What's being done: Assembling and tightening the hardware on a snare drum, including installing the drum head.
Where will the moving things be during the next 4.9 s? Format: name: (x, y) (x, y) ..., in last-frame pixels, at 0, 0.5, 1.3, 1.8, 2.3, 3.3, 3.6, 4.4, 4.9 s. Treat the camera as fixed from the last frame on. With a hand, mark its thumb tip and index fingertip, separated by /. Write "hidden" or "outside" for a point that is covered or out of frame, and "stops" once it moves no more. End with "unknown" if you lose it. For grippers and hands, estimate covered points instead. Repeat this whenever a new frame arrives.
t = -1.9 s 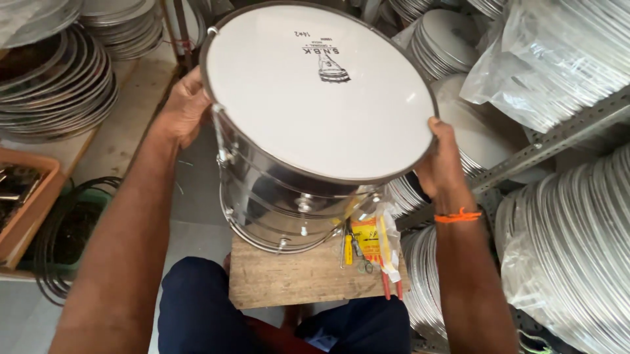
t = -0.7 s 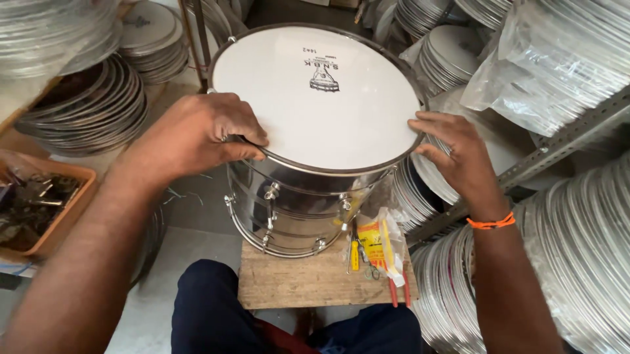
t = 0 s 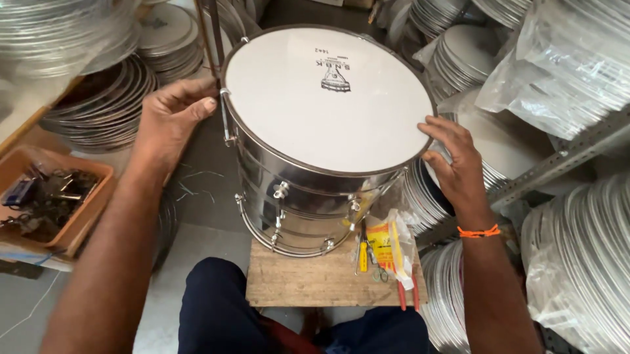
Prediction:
chrome drum with white head: (323, 143) (325, 139) (340, 130) (338, 130) (331, 135) stops
chrome hooked tension rod: (392, 185) (392, 185) (383, 201) (415, 145) (416, 150) (423, 141) (423, 142) (427, 136) hidden
left hand: (214, 103)/(212, 83) (361, 140)/(364, 128) (423, 159)/(425, 148) (417, 153)/(421, 140) (417, 152)/(421, 145) (419, 151)/(421, 146) (421, 151)/(422, 148) (422, 151)/(440, 121) (420, 153)/(424, 131)
right hand: (418, 155)/(423, 127) (436, 147)/(433, 123) (380, 201)/(386, 191) (399, 175)/(408, 158) (404, 164)/(408, 162) (412, 158)/(419, 156) (413, 158)/(421, 156) (414, 158)/(417, 154) (385, 187)/(437, 126)

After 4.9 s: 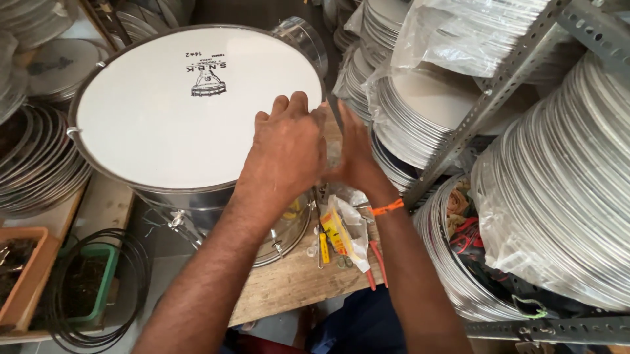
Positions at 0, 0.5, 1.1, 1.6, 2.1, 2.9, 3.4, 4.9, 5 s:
chrome drum with white head: (205, 145) (205, 142) (207, 141) (208, 145) (208, 143) (219, 141) stops
left hand: (312, 142)/(313, 116) (317, 142)/(321, 106) (318, 138)/(320, 110) (321, 144)/(320, 112) (323, 145)/(321, 117) (327, 143)/(324, 127) (326, 141)/(323, 126) (329, 146)/(324, 124) (328, 148)/(324, 131)
right hand: (315, 178)/(344, 102) (323, 148)/(360, 86) (318, 152)/(343, 93) (326, 146)/(362, 91) (326, 159)/(329, 155) (327, 160)/(334, 139) (335, 164)/(336, 149) (336, 158)/(340, 142) (333, 158)/(336, 141)

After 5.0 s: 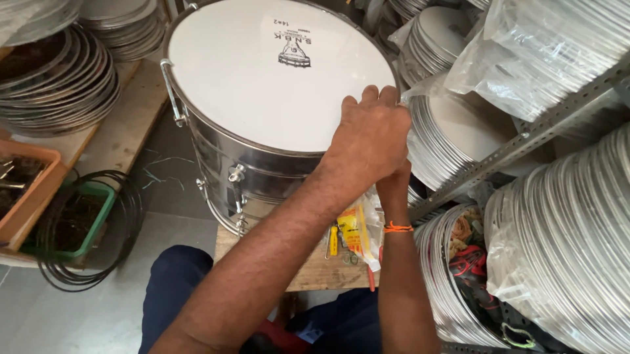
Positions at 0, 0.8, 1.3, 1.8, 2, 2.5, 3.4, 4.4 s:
chrome hooked tension rod: hidden (333, 209) (319, 197) (327, 170) (329, 167) (329, 163) (325, 166) (335, 169)
left hand: (390, 145)/(390, 129) (322, 181)/(335, 159) (316, 195)/(305, 186) (328, 173)/(321, 169) (329, 168)/(319, 167) (315, 163)/(305, 140) (342, 89)/(322, 24) (340, 154)/(328, 145)
right hand: (372, 157)/(379, 143) (304, 235)/(315, 220) (308, 206)/(319, 201) (321, 201)/(325, 193) (324, 186)/(328, 181) (322, 178)/(325, 178) (316, 180)/(323, 180) (335, 190)/(343, 182)

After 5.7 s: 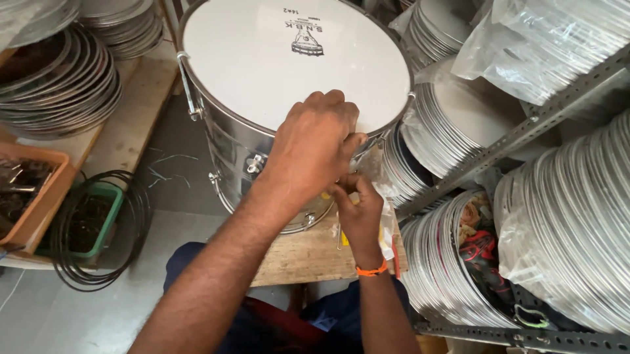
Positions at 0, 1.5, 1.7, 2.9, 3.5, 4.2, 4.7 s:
chrome hooked tension rod: (354, 162) (356, 163) (356, 164) (316, 153) stops
chrome hooked tension rod: (254, 171) (254, 171) (254, 171) (254, 171) (247, 179) (254, 149) (253, 143)
left hand: (358, 141)/(341, 136) (359, 141)/(346, 133) (359, 142)/(346, 135) (232, 177)/(223, 165) (244, 192)/(237, 187) (249, 182)/(235, 164) (242, 170)/(233, 168)
right hand: (331, 186)/(337, 183) (333, 186)/(341, 185) (330, 186)/(340, 184) (347, 207)/(350, 199) (300, 212)/(301, 205) (238, 155)/(245, 156) (252, 152)/(257, 149)

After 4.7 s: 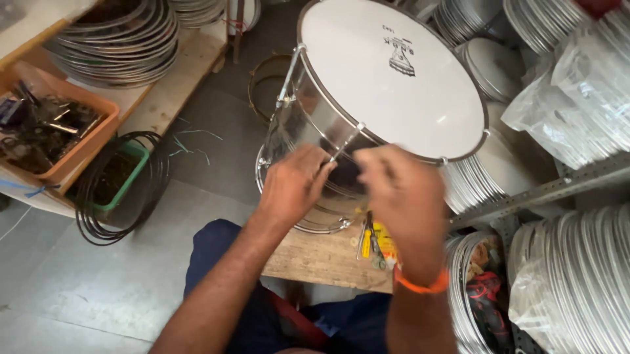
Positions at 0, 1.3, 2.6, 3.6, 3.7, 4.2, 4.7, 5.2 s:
chrome drum with white head: (372, 118) (377, 115) (382, 119) stops
chrome hooked tension rod: (345, 144) (343, 151) (343, 151) (343, 151) (343, 151) (341, 155) (338, 155) (333, 152)
left hand: (331, 165)/(324, 161) (329, 239)/(353, 216) (327, 225)/(351, 198) (322, 202)/(329, 182) (320, 199)/(323, 165) (333, 181)/(324, 158) (333, 170)/(322, 168) (328, 170)/(315, 168)
right hand: (367, 153)/(367, 151) (290, 90)/(306, 14) (293, 89)/(308, 24) (291, 86)/(309, 24) (292, 85)/(308, 24) (291, 88)/(307, 32) (300, 102)/(312, 45) (305, 98)/(319, 34)

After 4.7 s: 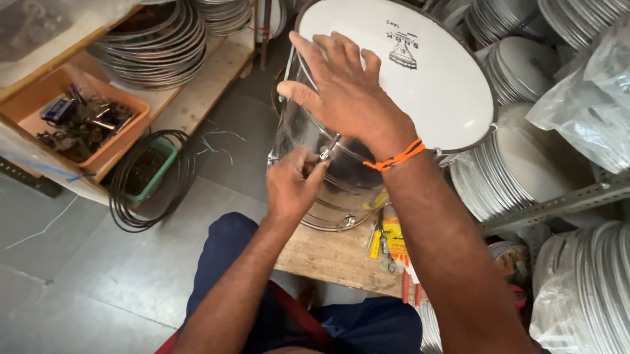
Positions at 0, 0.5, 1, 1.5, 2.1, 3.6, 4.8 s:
chrome hooked tension rod: (435, 154) (435, 154) (435, 154) (435, 154) (413, 172) (362, 122) (362, 122)
chrome hooked tension rod: (331, 147) (327, 144) (332, 132) (329, 137) (335, 140) (369, 50) (369, 50)
left hand: (327, 161)/(315, 159) (322, 161)/(309, 159) (322, 161)/(309, 156) (320, 165)/(310, 159) (319, 168)/(309, 164) (377, 115)/(404, 87) (460, 109)/(471, 28)
right hand: (287, 91)/(300, 36) (284, 86)/(296, 22) unknown

